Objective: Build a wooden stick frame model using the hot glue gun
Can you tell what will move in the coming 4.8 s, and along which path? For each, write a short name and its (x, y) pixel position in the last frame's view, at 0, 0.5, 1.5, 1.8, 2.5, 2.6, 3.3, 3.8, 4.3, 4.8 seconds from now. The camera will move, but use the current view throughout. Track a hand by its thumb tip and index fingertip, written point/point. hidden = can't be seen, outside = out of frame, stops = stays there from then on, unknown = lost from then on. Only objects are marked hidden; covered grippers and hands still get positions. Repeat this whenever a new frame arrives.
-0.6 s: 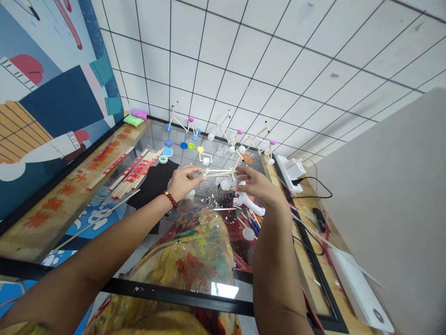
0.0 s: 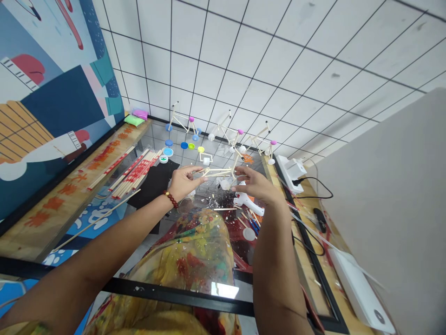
right hand: (233, 189)/(233, 171) (235, 171)/(236, 160) (227, 172)/(227, 166) (227, 174)/(228, 170) (221, 174)/(224, 174) (221, 174)/(224, 174) (221, 175)/(224, 174) (223, 178)/(225, 167) (226, 174)/(228, 165) (232, 181)/(234, 162)

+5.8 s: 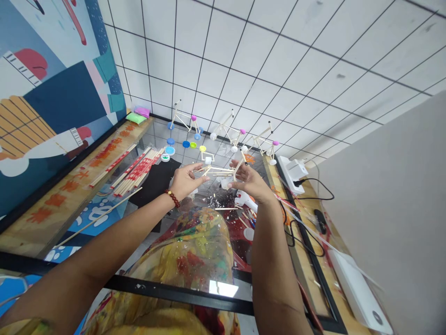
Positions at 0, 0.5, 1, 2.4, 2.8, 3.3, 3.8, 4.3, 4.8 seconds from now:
left hand: (208, 177)/(204, 164) (194, 162)/(195, 153) (171, 133)/(175, 139) (205, 179)/(205, 167) (208, 177)/(210, 166) (207, 176)/(207, 167) (206, 175)/(207, 169) (207, 175)/(207, 169) (207, 180)/(206, 165)
right hand: (226, 186)/(229, 161) (233, 184)/(239, 159) (280, 162)/(293, 142) (232, 164)/(228, 165) (233, 167)/(227, 170) (234, 168)/(228, 171) (230, 169)/(228, 167) (232, 168)/(232, 164) (229, 172)/(230, 167)

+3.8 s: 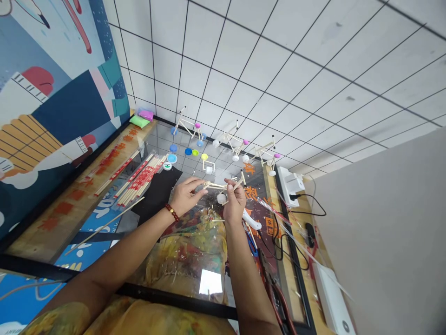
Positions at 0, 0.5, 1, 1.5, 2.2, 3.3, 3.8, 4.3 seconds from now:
left hand: (206, 190)/(207, 183) (207, 190)/(207, 183) (207, 194)/(206, 179) (198, 186)/(199, 174) (211, 219)/(204, 234) (207, 192)/(206, 180) stops
right hand: (230, 185)/(228, 182) (231, 186)/(232, 180) (228, 188)/(229, 181) (235, 189)/(237, 182) (224, 237)/(224, 225) (232, 183)/(226, 180) (231, 187)/(228, 184) (233, 188)/(231, 181)

